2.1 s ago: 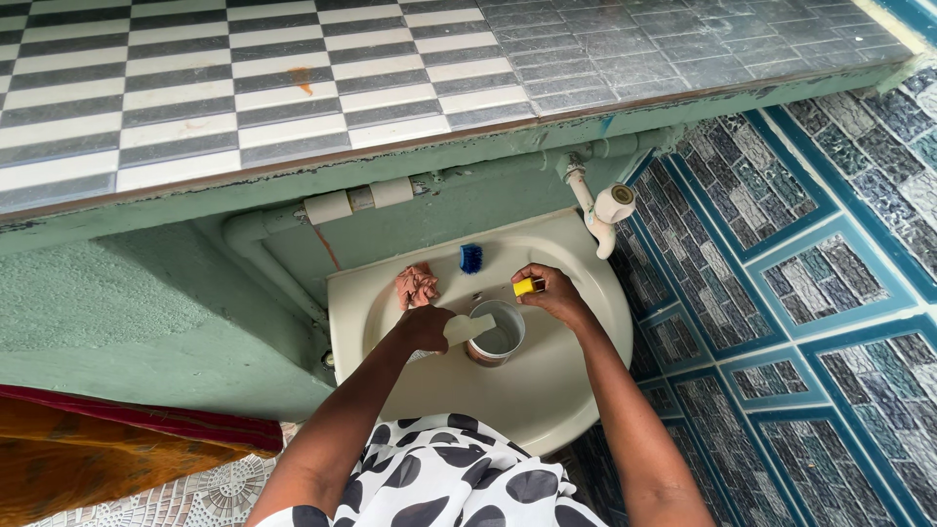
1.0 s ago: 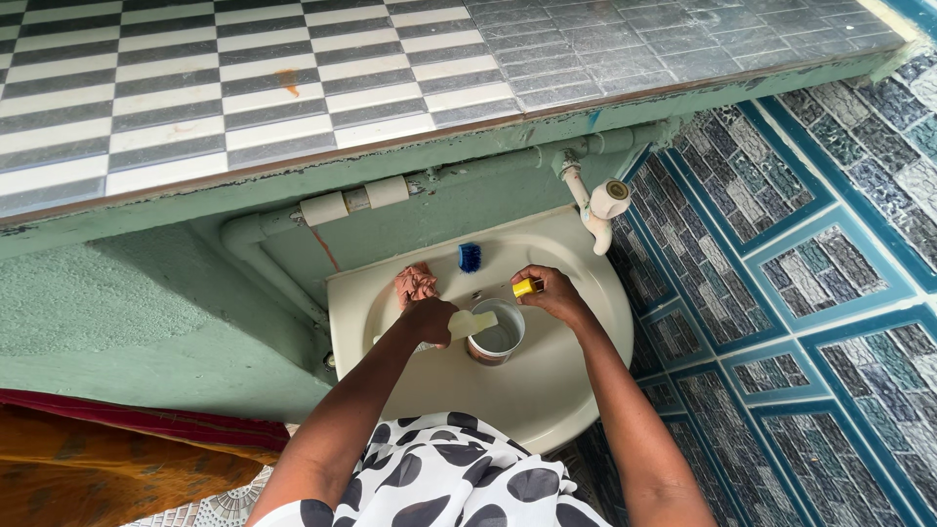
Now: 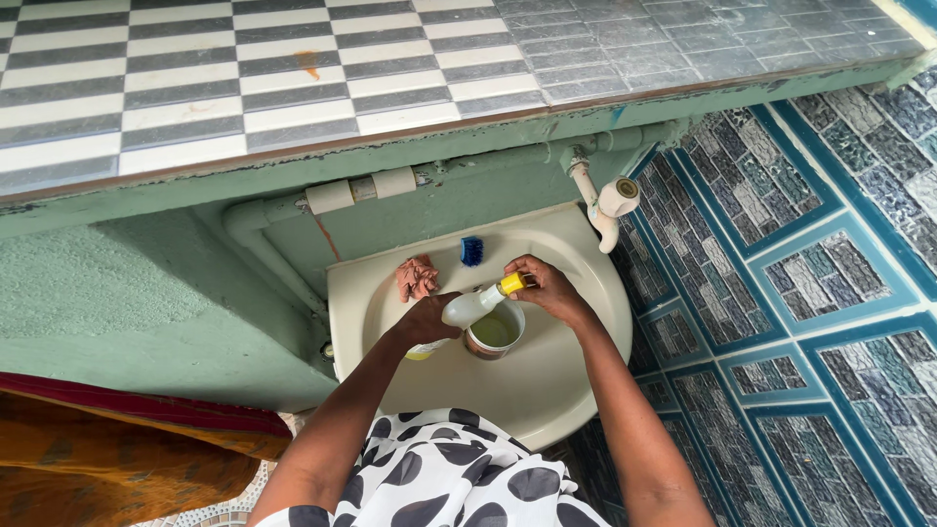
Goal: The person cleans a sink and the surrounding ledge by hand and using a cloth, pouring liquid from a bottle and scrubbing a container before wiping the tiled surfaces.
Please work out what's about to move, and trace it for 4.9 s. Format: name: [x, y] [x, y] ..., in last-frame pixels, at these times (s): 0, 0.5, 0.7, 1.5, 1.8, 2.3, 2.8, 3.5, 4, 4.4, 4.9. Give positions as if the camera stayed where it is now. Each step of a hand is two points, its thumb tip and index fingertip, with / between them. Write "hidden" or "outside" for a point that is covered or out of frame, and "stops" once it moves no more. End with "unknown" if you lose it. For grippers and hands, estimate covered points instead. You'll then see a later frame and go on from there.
clear bottle of yellow cleaner: [457, 315] [461, 314] [465, 312] [466, 313] [464, 313] [475, 319] [491, 319] [512, 316] [610, 284] outside outside
yellow bottle cap: [511, 283] [503, 292] [503, 291] [497, 290] [493, 292] [508, 297] [525, 293] [551, 288] [689, 255] hidden hidden
left hand: [458, 338]/[469, 300] [464, 336]/[471, 301] [467, 335]/[473, 301] [471, 334]/[472, 297] [469, 334]/[472, 299] [474, 335]/[479, 303] [492, 339]/[498, 307] [521, 334]/[517, 296] [623, 318]/[615, 249] outside outside
right hand: [510, 298]/[505, 274] [508, 307]/[492, 288] [506, 306]/[491, 287] [479, 300]/[491, 283] [472, 303]/[494, 270] [493, 293]/[518, 306] [507, 284]/[524, 297] [522, 307]/[546, 285] [615, 314]/[633, 253] outside outside

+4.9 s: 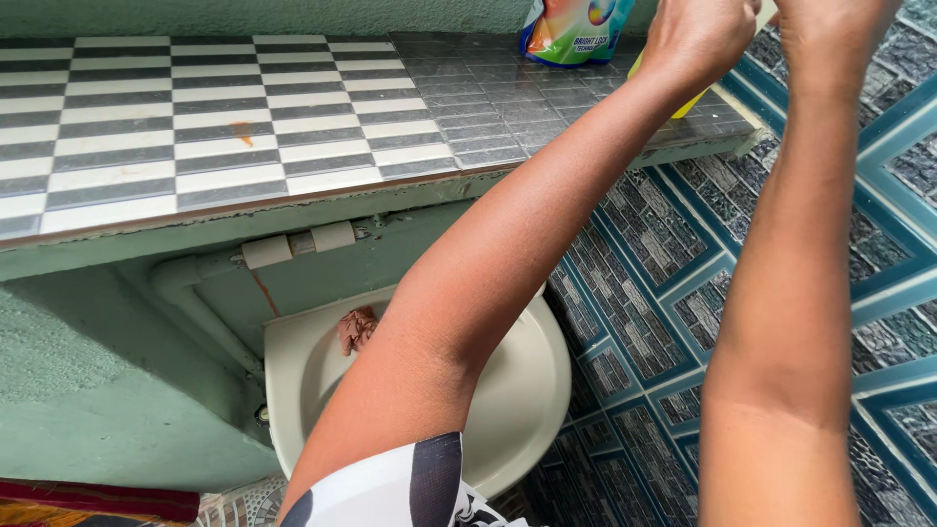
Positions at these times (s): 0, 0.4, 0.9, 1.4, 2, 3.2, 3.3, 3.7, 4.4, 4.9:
clear bottle of yellow cleaner: [703, 70] [648, 69] [676, 61] stops
small white and brown plastic bucket: [433, 382] [433, 382] [433, 382] [439, 382] [512, 331] [519, 316] stops
left hand: outside/[741, 12] [736, 61]/[728, 58] [524, 303]/[521, 258] [454, 364]/[458, 352] [493, 299]/[496, 299] [495, 296]/[493, 298] [498, 295]/[495, 296] [492, 299]/[491, 302] stops

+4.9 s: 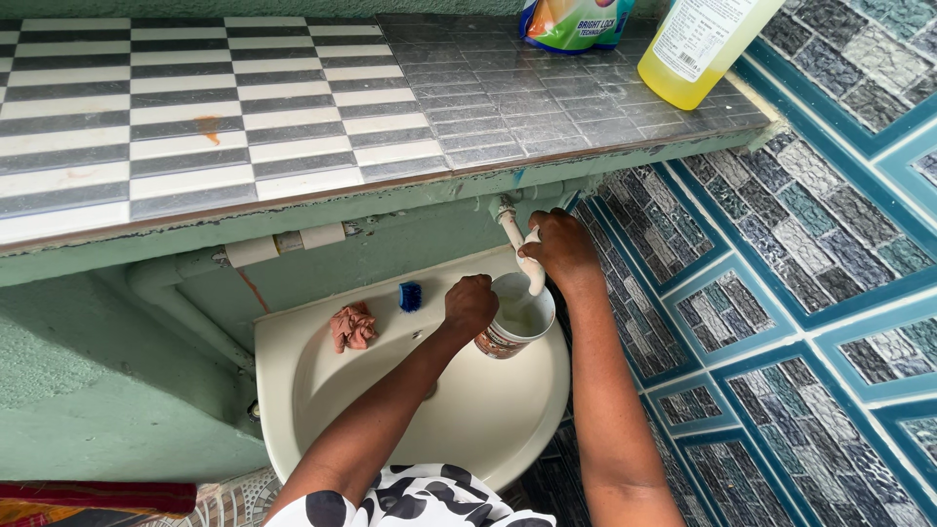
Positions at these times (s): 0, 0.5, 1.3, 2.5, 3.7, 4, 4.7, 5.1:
small white and brown plastic bucket: [515, 318] [516, 319] [500, 315] [368, 396] [380, 403] [381, 400] [385, 389] [392, 391]
salmon pink cloth: [351, 326] [351, 326] [351, 326] [351, 326] [349, 355] [377, 384] [387, 387] [392, 389]
left hand: [485, 295]/[488, 296] [488, 293]/[487, 294] [477, 288]/[477, 287] [347, 383]/[346, 377] [348, 401]/[352, 377] [349, 408]/[357, 380] [375, 393]/[365, 381] [380, 392]/[375, 366]
right hand: [521, 255]/[533, 229] [516, 266]/[539, 213] [514, 233]/[548, 237] [380, 424]/[373, 418] [354, 354]/[338, 346] [370, 388]/[378, 361] [370, 415]/[372, 413] [402, 463]/[380, 408]

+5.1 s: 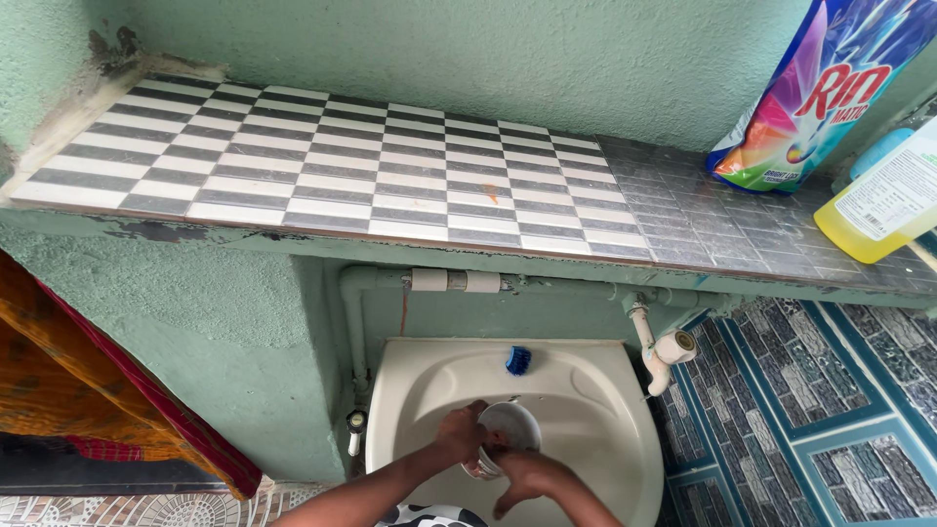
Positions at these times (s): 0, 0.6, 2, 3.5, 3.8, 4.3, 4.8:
small white and brown plastic bucket: [501, 439] [744, 385] [717, 170] [707, 162] [717, 161] [715, 166] [685, 162]
left hand: [485, 438]/[484, 413] [720, 322]/[679, 356] [741, 84]/[731, 65] [717, 90]/[711, 67] [741, 59]/[730, 44] [752, 64]/[752, 35] [748, 27]/[718, 33]
right hand: [499, 512]/[487, 452] [809, 490]/[790, 420] [702, 96]/[691, 109] [714, 127]/[708, 127] [711, 88]/[703, 95] [725, 94]/[721, 61] [700, 98]/[699, 85]

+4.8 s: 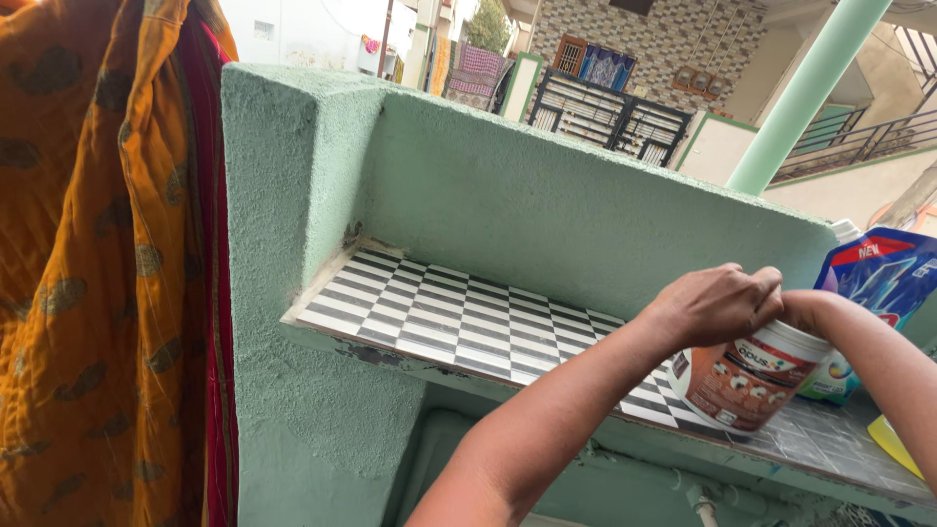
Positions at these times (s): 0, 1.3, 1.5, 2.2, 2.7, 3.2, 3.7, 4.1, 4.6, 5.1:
small white and brown plastic bucket: [747, 373] [758, 356] stops
salmon pink cloth: hidden [788, 258] [803, 244] [791, 249] [797, 258] [795, 256] [806, 266] [795, 262] [802, 255] [785, 234]
left hand: [780, 293]/[758, 291] [807, 253]/[793, 266] [816, 249]/[817, 238] [795, 263]/[793, 263] [793, 265]/[804, 262] [782, 269]/[777, 257] [783, 271]/[780, 260] [772, 262]/[772, 254] [771, 261]/[772, 240] [758, 237]/[754, 215]
right hand: [745, 326]/[741, 316] [813, 224]/[787, 237] [824, 218]/[793, 224] [783, 260]/[771, 236] [778, 251]/[776, 269] [777, 260]/[773, 260] [802, 282]/[810, 250] [801, 275]/[806, 244] [803, 270]/[815, 235] [789, 238]/[805, 204]

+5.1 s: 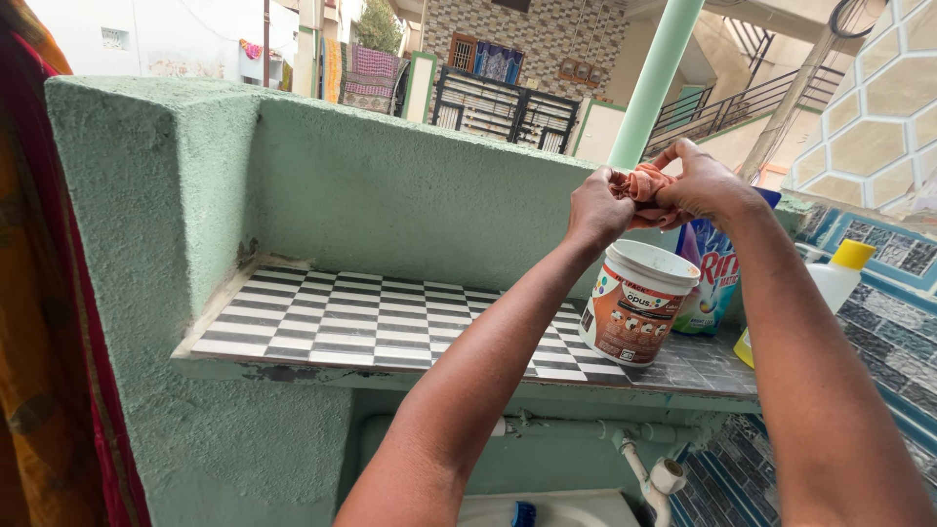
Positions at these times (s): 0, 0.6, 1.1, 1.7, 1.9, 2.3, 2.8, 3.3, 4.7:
salmon pink cloth: [647, 196] [542, 212] [425, 263] [404, 280] [392, 291] [431, 286] [413, 299] [412, 299] [343, 297]
left hand: [629, 202]/[624, 183] [535, 213]/[530, 192] [421, 241]/[412, 237] [408, 225]/[394, 244] [388, 245]/[369, 246] [421, 267]/[407, 261] [392, 257]/[384, 251] [377, 277]/[383, 277] [313, 278]/[320, 277]
right hand: [652, 199]/[661, 167] [555, 209]/[553, 185] [449, 227]/[448, 226] [420, 220]/[428, 240] [422, 247]/[442, 258] [465, 226]/[458, 238] [441, 243]/[457, 261] [419, 284]/[418, 281] [333, 286]/[344, 291]

